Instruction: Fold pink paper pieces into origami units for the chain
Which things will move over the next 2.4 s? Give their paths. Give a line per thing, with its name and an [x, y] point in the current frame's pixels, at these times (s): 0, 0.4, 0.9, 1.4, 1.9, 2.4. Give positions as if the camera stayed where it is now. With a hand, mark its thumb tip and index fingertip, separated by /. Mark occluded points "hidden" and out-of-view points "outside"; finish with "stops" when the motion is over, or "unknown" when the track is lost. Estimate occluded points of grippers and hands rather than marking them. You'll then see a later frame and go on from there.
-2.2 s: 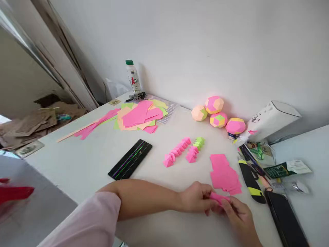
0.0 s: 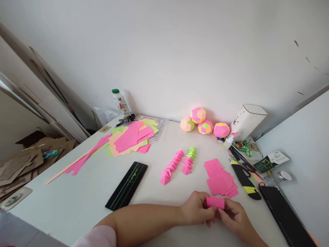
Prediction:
small pink paper piece: [215, 202] [211, 194] [208, 200] [208, 197] stops
left hand: [218, 212]/[216, 215] [212, 206]/[213, 211] [207, 210]/[209, 214] [211, 209]/[209, 214] [213, 199]/[206, 205] [212, 198]/[203, 204]
right hand: [217, 207]/[213, 212] [212, 200]/[210, 203] [211, 207]/[213, 212] [211, 204]/[211, 209] [212, 199]/[216, 209] [213, 200]/[214, 210]

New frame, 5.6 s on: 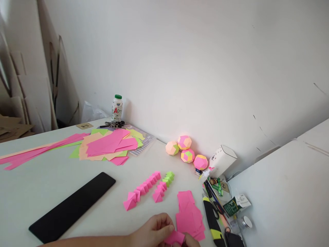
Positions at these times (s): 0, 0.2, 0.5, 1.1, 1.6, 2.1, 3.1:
small pink paper piece: [175, 238] [176, 238] [176, 236] [172, 234] [173, 233] [175, 233] [174, 231]
left hand: [176, 224]/[171, 230] [177, 225]/[171, 235] [176, 229]/[172, 234] [175, 226]/[171, 235] [175, 227]/[170, 243] [176, 244]/outside [176, 241]/outside

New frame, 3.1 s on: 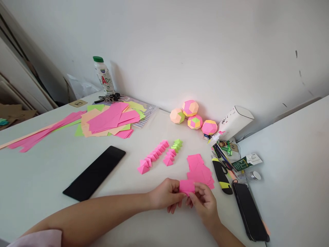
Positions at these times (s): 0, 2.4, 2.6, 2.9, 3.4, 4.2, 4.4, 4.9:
small pink paper piece: [187, 187] [189, 196] [186, 190] [187, 190] [189, 193] [189, 193] [188, 191] [187, 187]
left hand: [189, 194]/[185, 202] [189, 194]/[181, 194] [189, 193]/[182, 195] [189, 188]/[181, 192] [188, 188]/[182, 193] [190, 192]/[184, 196] [190, 191]/[184, 194] [187, 183]/[182, 188]
right hand: [191, 193]/[192, 185] [189, 199]/[189, 206] [189, 196]/[188, 204] [189, 195]/[189, 203] [188, 195]/[188, 205] [188, 196]/[186, 206] [192, 194]/[189, 208] [191, 195]/[190, 212]

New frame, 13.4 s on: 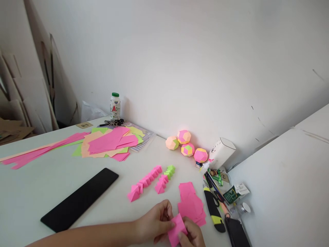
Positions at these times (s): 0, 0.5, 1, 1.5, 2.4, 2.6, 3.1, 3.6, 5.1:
left hand: [178, 224]/[170, 216] [174, 229]/[182, 216] [176, 232]/[184, 230] [178, 231]/[177, 246] [179, 230]/outside [178, 232]/outside [178, 227]/[178, 229] [178, 228]/[177, 224] [175, 215]/[172, 218]
right hand: [177, 234]/[175, 240] [177, 229]/[180, 242] [177, 230]/[181, 246] [178, 228]/[181, 228] [180, 227]/[179, 231] [180, 227]/[179, 231] [181, 226]/[179, 223] [179, 227]/[174, 224] [181, 224]/[177, 229]

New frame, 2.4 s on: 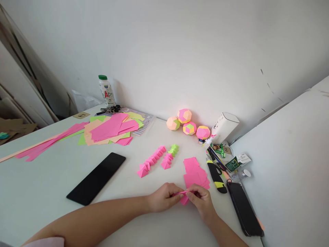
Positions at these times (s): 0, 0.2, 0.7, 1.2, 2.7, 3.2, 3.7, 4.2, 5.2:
left hand: [186, 195]/[179, 207] [186, 196]/[182, 208] [185, 193]/[186, 194] [185, 193]/[184, 190] [181, 184]/[179, 187] [181, 189]/[176, 192] [185, 193]/[180, 196] [182, 188]/[176, 190] [183, 187]/[178, 186]

